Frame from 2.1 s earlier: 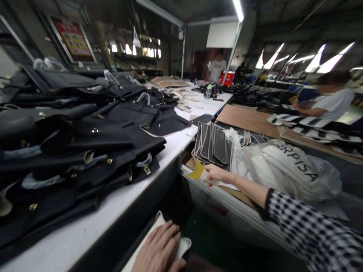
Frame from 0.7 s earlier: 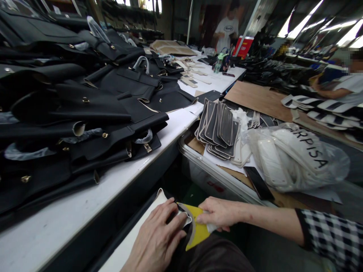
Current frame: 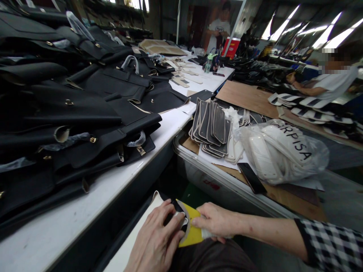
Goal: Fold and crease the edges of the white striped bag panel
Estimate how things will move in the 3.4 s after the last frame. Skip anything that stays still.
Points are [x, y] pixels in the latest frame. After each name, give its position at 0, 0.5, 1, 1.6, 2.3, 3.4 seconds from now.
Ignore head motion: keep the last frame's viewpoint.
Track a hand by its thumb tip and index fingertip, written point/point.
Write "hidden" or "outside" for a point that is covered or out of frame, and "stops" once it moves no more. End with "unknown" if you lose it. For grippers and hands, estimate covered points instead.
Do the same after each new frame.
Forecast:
yellow notched scraper tool: [196, 228] [194, 226] [194, 224] [194, 225] [190, 241] [207, 214]
white bag panel with dark stripe: [136, 249] [134, 249] [134, 252] [132, 255] outside outside
left hand: [178, 232]/[185, 218] [178, 231]/[186, 218] [179, 231]/[179, 212] [176, 230]/[177, 209] [181, 233]/[180, 210] [182, 223]/[183, 216]
right hand: [193, 223]/[199, 229] [192, 222]/[199, 227] [191, 220]/[201, 224] [191, 220]/[197, 226] [186, 227]/[180, 246] [198, 217]/[193, 220]

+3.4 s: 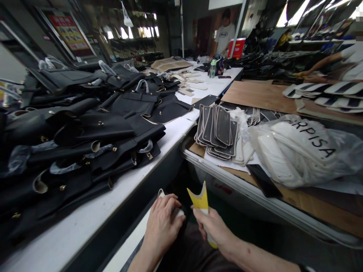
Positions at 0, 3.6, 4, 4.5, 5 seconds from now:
yellow notched scraper tool: [203, 210] [168, 182] [176, 182] [167, 183] [167, 185]
white bag panel with dark stripe: [139, 251] [153, 232] [155, 226] [153, 220] [152, 220]
left hand: [180, 215]/[181, 209] [160, 206]/[164, 189] [159, 202]/[157, 184] [157, 197]/[161, 184] [156, 195]/[163, 184]
right hand: [193, 211]/[192, 216] [167, 181]/[172, 189] [167, 180]/[177, 183] [151, 187]/[162, 182] [151, 188]/[163, 184]

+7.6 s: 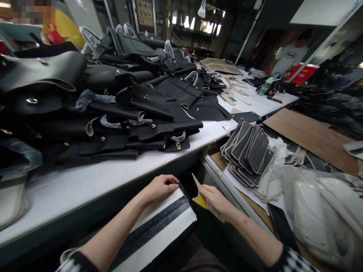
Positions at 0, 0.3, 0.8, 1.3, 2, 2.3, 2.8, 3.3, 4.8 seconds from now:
yellow notched scraper tool: [204, 199] [206, 235] [199, 231] [188, 211] [101, 225] [80, 235] [69, 242] [75, 239] [99, 236]
white bag panel with dark stripe: [145, 233] [143, 237] [150, 232] [141, 236] [133, 241] [130, 243] [94, 266] [94, 267] outside
left hand: [178, 187]/[179, 185] [179, 187]/[180, 187] [181, 188]/[182, 189] [167, 189]/[157, 189] unknown
right hand: [196, 185]/[197, 198] [200, 215]/[203, 227] [193, 215]/[201, 227] [180, 199]/[190, 204] [67, 231]/[93, 222] [34, 259]/[73, 237] outside/[61, 245] outside/[64, 248] [56, 263]/[88, 242]

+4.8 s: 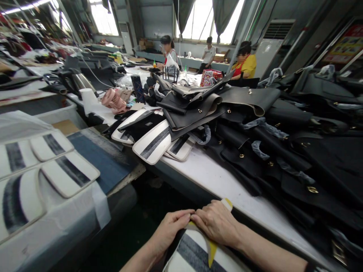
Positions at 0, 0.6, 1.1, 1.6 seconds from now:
yellow notched scraper tool: [214, 234] [249, 250] outside outside
white bag panel with dark stripe: [204, 261] outside outside outside
left hand: [190, 215]/[196, 212] [198, 218]/[198, 217] [197, 218]/[198, 221] [188, 220]/[197, 215]
right hand: [194, 217]/[202, 224] [236, 239]/[241, 244] outside outside/[150, 266]

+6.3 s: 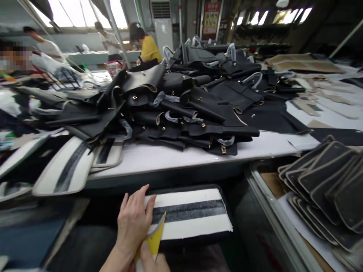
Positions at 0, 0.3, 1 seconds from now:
white bag panel with dark stripe: [184, 213] [183, 220] [179, 217]
left hand: [155, 198]/[151, 186] [128, 195]/[133, 184] [127, 240]/[125, 217]

